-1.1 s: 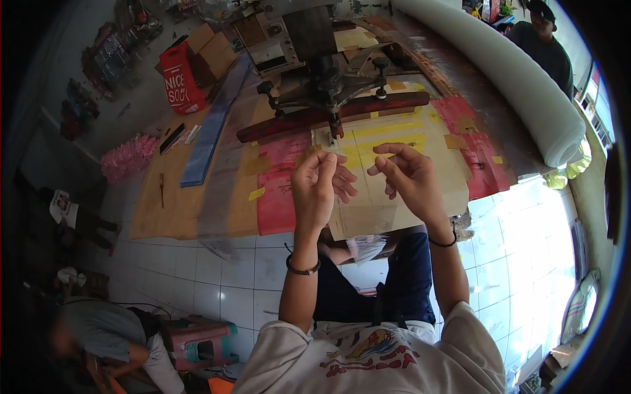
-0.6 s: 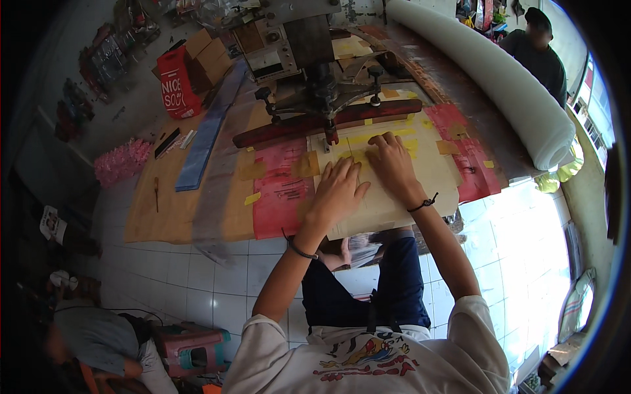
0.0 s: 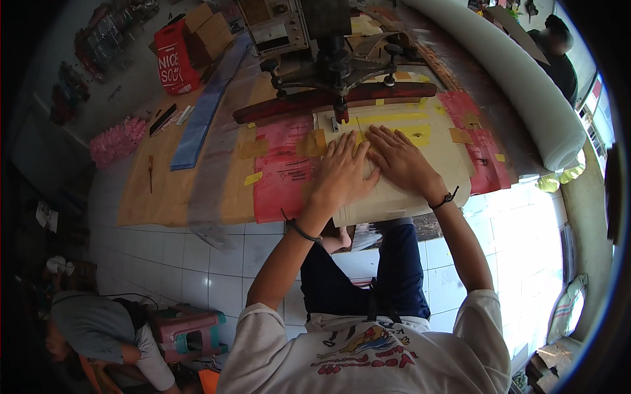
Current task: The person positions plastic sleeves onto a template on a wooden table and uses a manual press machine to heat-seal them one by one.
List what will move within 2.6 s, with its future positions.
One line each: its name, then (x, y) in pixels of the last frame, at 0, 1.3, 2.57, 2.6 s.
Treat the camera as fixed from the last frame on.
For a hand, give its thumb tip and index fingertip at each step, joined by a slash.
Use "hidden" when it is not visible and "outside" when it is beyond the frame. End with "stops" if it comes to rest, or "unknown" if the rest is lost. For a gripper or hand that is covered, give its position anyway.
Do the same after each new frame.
right hand: (374, 153)/(373, 132) (372, 150)/(388, 127) (361, 142)/(351, 127) (361, 142)/(351, 128)

